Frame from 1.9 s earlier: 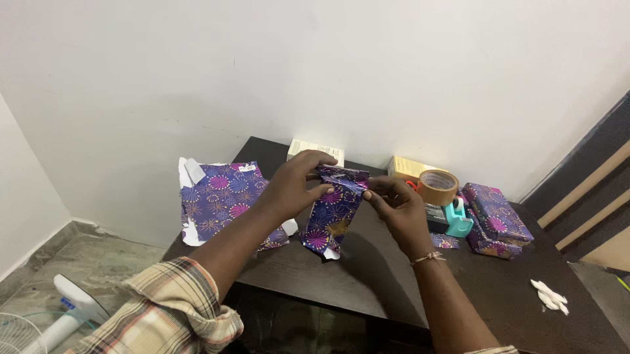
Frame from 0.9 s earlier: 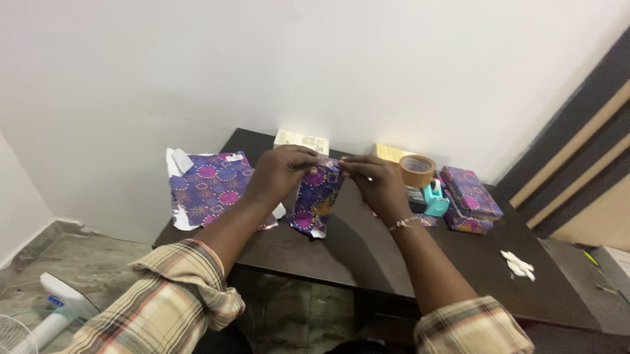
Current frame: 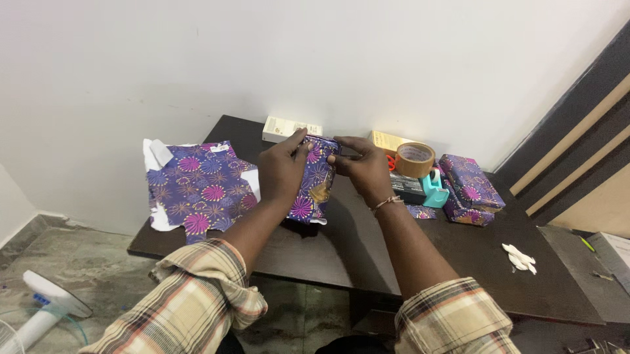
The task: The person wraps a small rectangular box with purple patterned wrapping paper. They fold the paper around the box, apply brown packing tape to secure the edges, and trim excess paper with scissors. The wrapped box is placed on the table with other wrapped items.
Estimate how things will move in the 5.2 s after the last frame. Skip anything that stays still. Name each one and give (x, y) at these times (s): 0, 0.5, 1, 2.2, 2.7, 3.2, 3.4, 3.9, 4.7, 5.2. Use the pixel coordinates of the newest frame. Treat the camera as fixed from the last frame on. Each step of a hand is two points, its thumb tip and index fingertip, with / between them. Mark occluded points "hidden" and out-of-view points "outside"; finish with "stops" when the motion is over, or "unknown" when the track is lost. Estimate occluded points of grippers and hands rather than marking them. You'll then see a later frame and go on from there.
roll of brown packing tape: (414, 158) (414, 158) (414, 158) (340, 145) (339, 144) (340, 145) (340, 140) (339, 140) (347, 148) (346, 146)
left hand: (311, 144)/(304, 130) (325, 151)/(330, 143) (327, 154)/(335, 150) (336, 160)/(330, 117) (336, 158)/(333, 118) (334, 158)/(333, 120) (326, 158)/(329, 121) (331, 158)/(329, 116) (338, 145)/(338, 143) (337, 147)/(338, 140)
right hand: (330, 158)/(335, 142) (330, 165)/(328, 160) (331, 166)/(335, 159) (340, 149)/(339, 146) (348, 142)/(349, 137) (345, 147)/(347, 141) (343, 154)/(347, 147) (345, 144)/(346, 137) (389, 152)/(392, 149) (387, 166)/(390, 163)

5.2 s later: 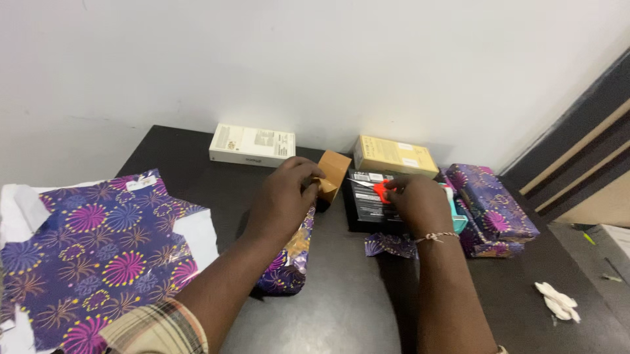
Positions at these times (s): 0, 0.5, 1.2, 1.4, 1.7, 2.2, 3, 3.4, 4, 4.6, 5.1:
small orange-handled scissors: (379, 190) (401, 201) (366, 200) (362, 199) (360, 199) (360, 200) (399, 195) stops
left hand: (319, 185)/(321, 173) (319, 186)/(319, 176) (324, 184)/(325, 176) (323, 187)/(324, 177) (322, 185)/(324, 177) (321, 183)/(324, 176) (313, 180)/(320, 176) (314, 181)/(321, 169) (326, 194)/(325, 159) (327, 198)/(311, 148) (327, 201)/(312, 160)
right hand: (386, 196)/(389, 190) (407, 208)/(411, 197) (371, 219)/(386, 203) (371, 218)/(385, 203) (369, 213)/(380, 204) (367, 213)/(377, 205) (420, 192)/(410, 187) (330, 192)/(332, 171) (340, 178)/(344, 150) (340, 165)/(346, 159) (350, 151)/(356, 153)

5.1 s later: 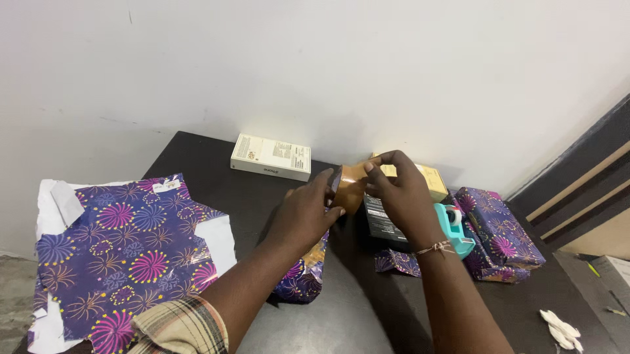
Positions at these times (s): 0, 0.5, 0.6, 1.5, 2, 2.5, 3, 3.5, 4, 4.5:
small box partly wrapped in purple fireworks paper: (307, 263) (307, 263) (307, 263) (302, 257) (293, 261) (308, 233) (335, 196) (337, 175) (327, 169) (325, 179)
roll of brown packing tape: (348, 188) (349, 187) (348, 187) (359, 161) stops
left hand: (342, 212)/(330, 172) (324, 212)/(323, 191) (318, 211)/(325, 189) (307, 196)/(297, 160) (313, 201)/(299, 201) (324, 172)/(306, 164) (334, 172)/(317, 160) (328, 169)/(313, 170) (328, 165)/(311, 166) (322, 161)/(301, 173)
right hand: (368, 166)/(373, 168) (356, 197)/(397, 157) (357, 200)/(398, 157) (328, 218)/(355, 173) (326, 220)/(357, 176) (351, 194)/(381, 158) (362, 199)/(408, 161) (352, 201)/(393, 166) (346, 195)/(385, 158) (341, 200)/(387, 158)

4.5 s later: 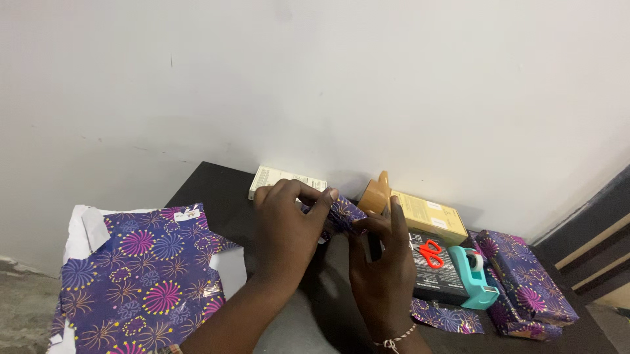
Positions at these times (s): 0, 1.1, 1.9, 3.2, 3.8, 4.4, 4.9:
small box partly wrapped in purple fireworks paper: (338, 218) (334, 240) (330, 245) (320, 257) (324, 256) (317, 255) (319, 251)
left hand: (335, 197)/(314, 207) (332, 191)/(325, 187) (335, 218)/(348, 202) (323, 209)/(335, 198) (333, 218)/(336, 203) (330, 217)/(336, 199) (327, 218)/(335, 198)
right hand: (353, 236)/(399, 198) (376, 226)/(430, 186) (371, 224)/(421, 187) (349, 206)/(358, 217) (355, 215)/(407, 205) (348, 218)/(352, 205) (346, 218)/(351, 202)

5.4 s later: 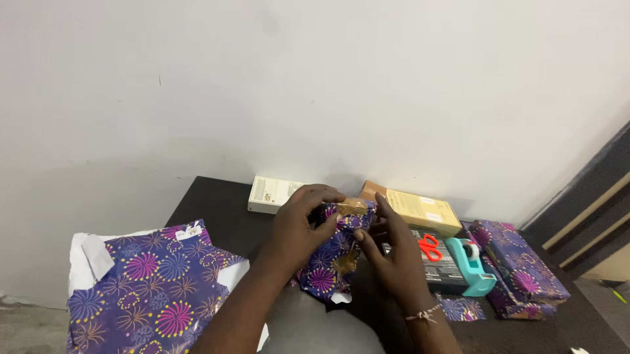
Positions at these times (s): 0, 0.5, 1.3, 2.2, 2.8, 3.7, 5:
small box partly wrapped in purple fireworks paper: (335, 250) (336, 236) (342, 232) (348, 214) (351, 207) (389, 201) (350, 191)
left hand: (339, 219)/(341, 196) (312, 192)/(307, 183) (341, 210)/(337, 198) (344, 233)/(318, 223) (352, 217)/(330, 211) (344, 221)/(335, 236) (364, 214)/(348, 206)
right hand: (356, 235)/(377, 194) (365, 238)/(368, 195) (358, 239)/(356, 221) (363, 240)/(371, 213) (373, 233)/(384, 208) (386, 223)/(394, 211) (351, 238)/(372, 221)

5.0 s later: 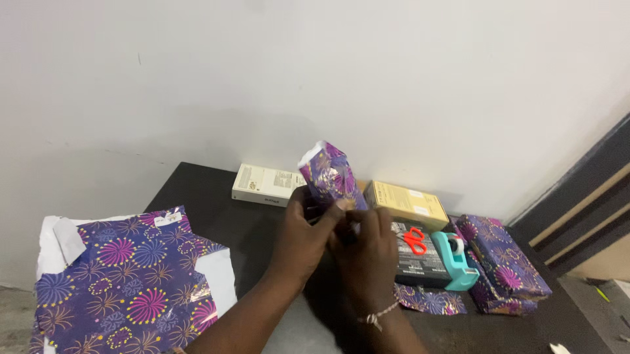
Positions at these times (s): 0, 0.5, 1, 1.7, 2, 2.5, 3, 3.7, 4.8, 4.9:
small box partly wrapped in purple fireworks paper: (332, 183) (331, 233) (343, 233) (342, 229) (346, 227) (324, 224) (334, 216) (331, 225) (293, 281) (287, 286)
left hand: (344, 206)/(330, 198) (326, 210)/(329, 201) (367, 244)/(345, 196) (360, 252)/(343, 207) (358, 255)/(343, 204) (341, 244)/(343, 207) (351, 243)/(338, 203) (350, 246)/(345, 208) (342, 268)/(324, 231) (340, 278)/(323, 248)
right hand: (332, 231)/(353, 214) (372, 215)/(373, 196) (372, 223)/(383, 202) (401, 241)/(403, 218) (390, 236)/(391, 218) (366, 243)/(365, 220) (380, 223)/(386, 222) (381, 235)/(381, 218) (419, 231)/(430, 226) (406, 240)/(417, 227)

